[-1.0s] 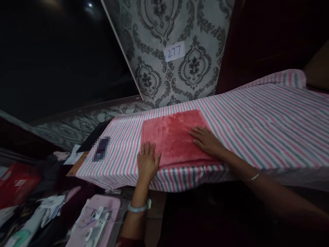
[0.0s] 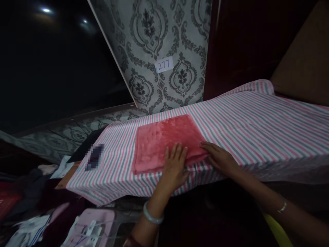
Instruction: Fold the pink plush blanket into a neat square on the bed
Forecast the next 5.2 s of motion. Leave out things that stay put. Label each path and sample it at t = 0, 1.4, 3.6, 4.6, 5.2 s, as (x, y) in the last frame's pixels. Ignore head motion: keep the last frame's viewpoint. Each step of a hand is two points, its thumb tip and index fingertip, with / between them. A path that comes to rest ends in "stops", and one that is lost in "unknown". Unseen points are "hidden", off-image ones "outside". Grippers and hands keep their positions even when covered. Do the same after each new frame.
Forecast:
pink plush blanket: (168, 143) (174, 143) (162, 142) (158, 140) (158, 140)
left hand: (187, 170)/(186, 148) (141, 142)/(141, 142) (136, 127)/(133, 126) (166, 156)/(166, 141) (154, 163)/(149, 148)
right hand: (208, 155)/(198, 145) (205, 132)/(194, 139) (173, 117)/(176, 112) (160, 128)/(157, 123) (137, 137)/(132, 133)

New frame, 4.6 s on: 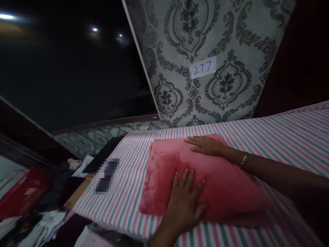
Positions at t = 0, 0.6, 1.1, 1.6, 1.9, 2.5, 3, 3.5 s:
left hand: (203, 205)/(204, 180) (181, 206)/(175, 181) (177, 201)/(173, 179) (206, 201)/(204, 177) (210, 201)/(206, 178) (251, 234)/(243, 198) (181, 186)/(174, 168) (149, 175)/(147, 172)
right hand: (190, 149)/(185, 140) (158, 157)/(152, 149) (158, 148)/(155, 142) (209, 188)/(202, 165) (212, 181)/(202, 164) (204, 149)/(199, 141) (202, 174)/(196, 158) (237, 169)/(234, 158)

